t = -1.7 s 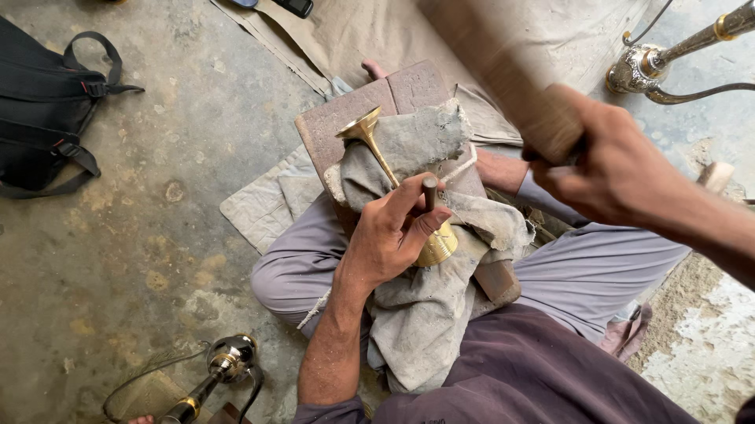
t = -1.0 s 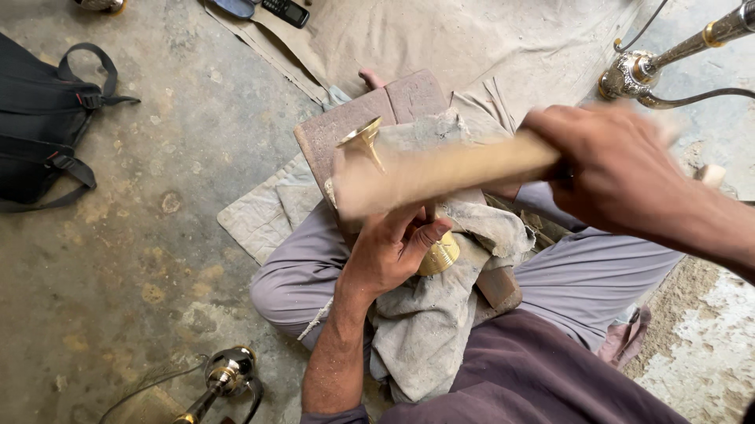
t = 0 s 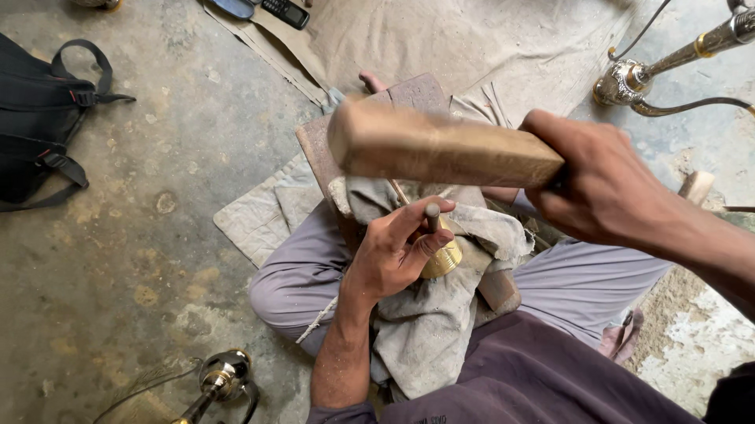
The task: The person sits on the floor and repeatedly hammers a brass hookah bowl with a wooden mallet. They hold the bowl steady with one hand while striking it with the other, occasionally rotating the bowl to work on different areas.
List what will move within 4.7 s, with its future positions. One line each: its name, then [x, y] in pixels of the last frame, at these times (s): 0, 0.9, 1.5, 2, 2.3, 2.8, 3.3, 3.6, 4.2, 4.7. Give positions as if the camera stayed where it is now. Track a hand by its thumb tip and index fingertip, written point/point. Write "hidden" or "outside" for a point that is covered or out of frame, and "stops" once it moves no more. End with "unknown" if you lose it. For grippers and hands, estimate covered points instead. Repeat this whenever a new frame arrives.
wooden mallet stick: [472, 151] [491, 154] [501, 178] [499, 142] [527, 98] [514, 195] [504, 201] [531, 209] [471, 188] [492, 198]
small metal chisel: [433, 220] [430, 233] [429, 236] [429, 233] [427, 234] hidden hidden hidden hidden hidden
left hand: [447, 241]/[446, 207] [450, 246]/[442, 219] [448, 250]/[444, 213] [448, 249]/[443, 220] [448, 249]/[444, 218] [445, 252]/[438, 220] [445, 257]/[447, 239] [439, 249]/[440, 236] [441, 248]/[438, 234] [438, 250]/[434, 240]
right hand: [528, 178]/[528, 159] [542, 205]/[551, 165] [543, 184]/[533, 152] [528, 196]/[530, 156] [531, 195]/[535, 176] [554, 192]/[543, 164] [556, 220]/[556, 180] [585, 218]/[574, 173] [533, 211]/[529, 144] [552, 195]/[540, 167]

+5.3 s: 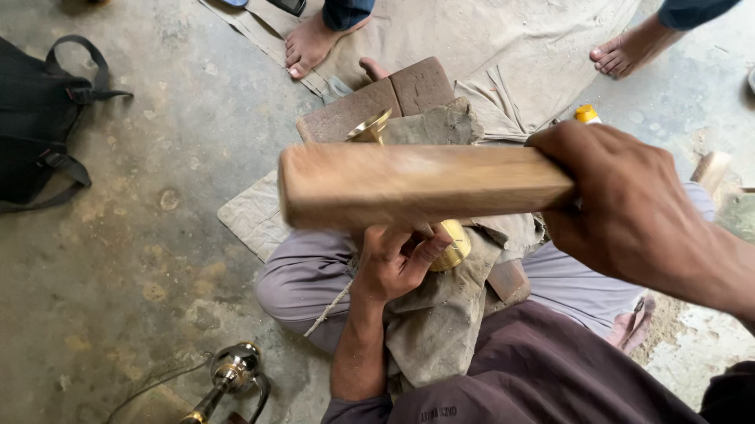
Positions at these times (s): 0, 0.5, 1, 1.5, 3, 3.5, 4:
wooden mallet stick: [460, 183] [534, 183] [543, 145] [535, 133] [537, 160] [542, 166] [549, 84]
small metal chisel: hidden [380, 234] [429, 228] [430, 226] [397, 231] [410, 248] [412, 243]
left hand: [446, 244]/[439, 229] [408, 236]/[394, 222] [452, 238]/[435, 217] [451, 237]/[435, 212] [424, 232]/[412, 220] [435, 247]/[417, 234] [435, 247]/[421, 226]
right hand: [535, 191]/[530, 148] [561, 222]/[578, 175] [558, 202]/[554, 163] [568, 168]/[568, 138] [590, 189]/[581, 151] [591, 172]/[579, 127] [555, 156]/[562, 118]

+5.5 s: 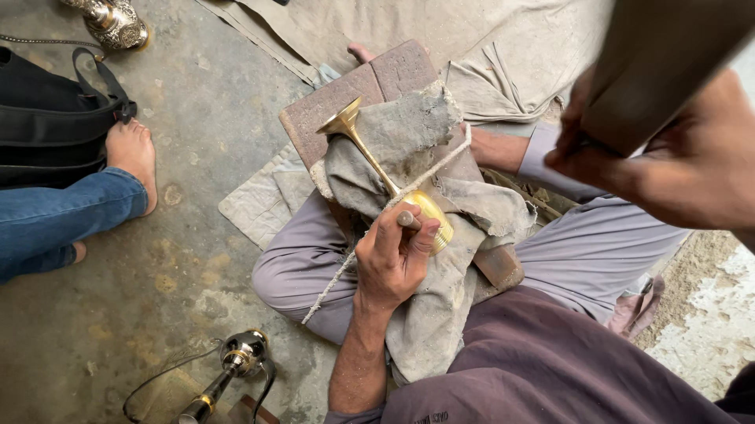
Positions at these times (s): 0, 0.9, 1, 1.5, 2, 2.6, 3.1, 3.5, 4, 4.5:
wooden mallet stick: [655, 65] [517, 160] [556, 105] [556, 126] [676, 106] [545, 179] [601, 166] [568, 179] [570, 113] [482, 147]
small metal chisel: [409, 223] [410, 222] [410, 222] [430, 210] [437, 206] [429, 207] [324, 251] [352, 258] [393, 219] [389, 220]
left hand: [433, 226]/[414, 210] [435, 230]/[421, 208] [432, 227]/[417, 207] [449, 225]/[438, 197] [449, 225]/[444, 192] [443, 224]/[441, 183] [343, 248]/[330, 237] [379, 251]/[354, 241] [417, 219]/[391, 203] [423, 217]/[405, 221]
right hand: [564, 163]/[567, 123] [577, 132]/[576, 106] [564, 148]/[582, 107] [600, 165]/[615, 108] [585, 170]/[591, 152] [609, 197]/[615, 162] [579, 199]/[609, 187] [558, 211]/[579, 190] [573, 164]/[584, 113] [564, 122]/[538, 67]

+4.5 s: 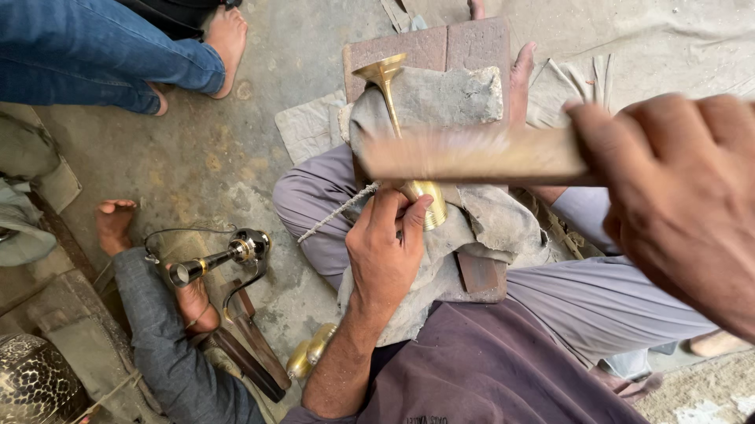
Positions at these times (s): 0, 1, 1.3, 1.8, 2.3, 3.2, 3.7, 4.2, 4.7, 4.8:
wooden mallet stick: [507, 155] [591, 165] [608, 157] [585, 182] [627, 185] [650, 220] [588, 252] [669, 238] [598, 260] [676, 261]
small metal chisel: [395, 188] [386, 187] [429, 200] [433, 201] [434, 200] [477, 194] [479, 217] [482, 207] [470, 211] [470, 201]
left hand: [429, 200]/[411, 197] [412, 201]/[401, 185] [439, 218]/[430, 186] [441, 221]/[435, 185] [440, 221]/[435, 187] [450, 216]/[470, 185] [442, 217]/[476, 208] [453, 222]/[477, 197] [444, 223]/[477, 202] [452, 221]/[471, 190]
right hand: [606, 164]/[600, 93] [649, 201]/[645, 153] [677, 180]/[682, 131] [671, 193]/[658, 153] [660, 238]/[655, 191] [609, 253]/[640, 230] [579, 259]/[598, 251] [591, 248]/[609, 243] [598, 262]/[614, 251] [598, 249]/[621, 244]

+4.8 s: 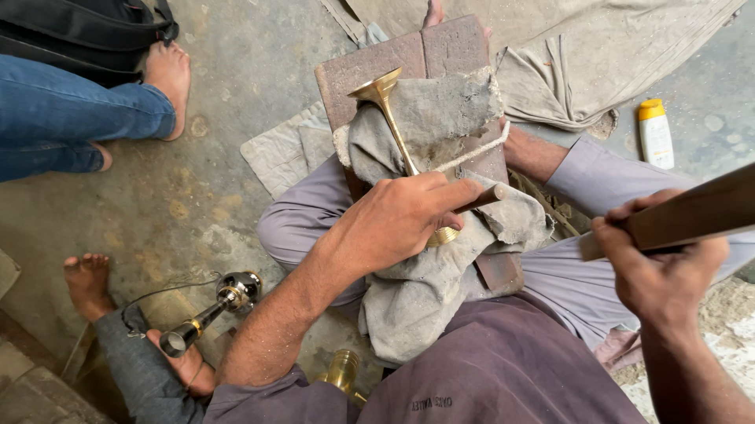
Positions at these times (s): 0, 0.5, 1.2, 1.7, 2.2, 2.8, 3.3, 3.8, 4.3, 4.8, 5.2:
wooden mallet stick: [678, 218] [683, 221] [590, 216] [676, 177] [658, 221] [684, 183] [572, 237] [681, 177] [590, 235] [614, 208] [671, 231]
small metal chisel: [479, 200] [495, 215] [496, 214] [492, 194] [497, 213] [483, 207] [492, 223] [480, 210] [492, 225] [478, 215] [492, 228]
left hand: [465, 223]/[478, 189] [457, 219]/[492, 205] [457, 220]/[494, 202] [473, 223]/[480, 191] [466, 227]/[485, 210] [463, 231]/[472, 204] [456, 231]/[485, 219] [459, 232]/[476, 203] [453, 229]/[484, 220] [454, 234]/[478, 204] [449, 228]/[488, 219]
right hand: [603, 220]/[624, 211] [596, 236]/[619, 220] [602, 225]/[621, 222] [626, 215]/[655, 204] [586, 242]/[609, 231] [591, 233]/[610, 211] [585, 246]/[592, 236] [598, 224]/[626, 203] [590, 240]/[605, 226] [606, 218]/[621, 212] [590, 236]/[608, 226]

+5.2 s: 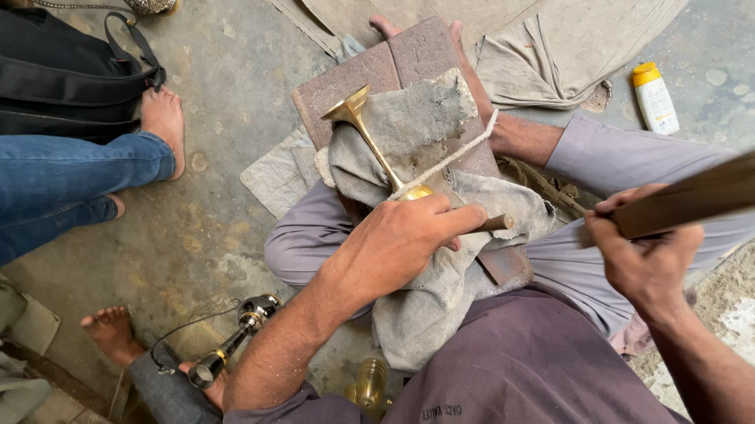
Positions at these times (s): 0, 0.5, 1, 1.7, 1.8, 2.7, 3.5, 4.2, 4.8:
wooden mallet stick: [678, 200] [666, 202] [679, 204] [630, 183] [626, 197] [641, 105] [635, 113] [606, 129] [628, 123]
small metal chisel: [488, 225] [471, 216] [488, 226] [335, 248] [332, 254] [443, 145] [481, 163] [463, 171] [453, 175]
left hand: [446, 230]/[483, 216] [453, 235]/[469, 205] [446, 230]/[481, 218] [365, 244]/[352, 240] [361, 250]/[349, 246] [454, 175]/[444, 123] [463, 186]/[476, 154] [450, 192]/[460, 155] [433, 194]/[454, 155]
right hand: [595, 217]/[612, 204] [612, 212]/[631, 198] [599, 216]/[620, 203] [601, 220]/[633, 199] [598, 223]/[632, 201] [629, 181]/[656, 139] [621, 172]/[647, 130] [630, 167]/[647, 121] [691, 139]/[684, 106]

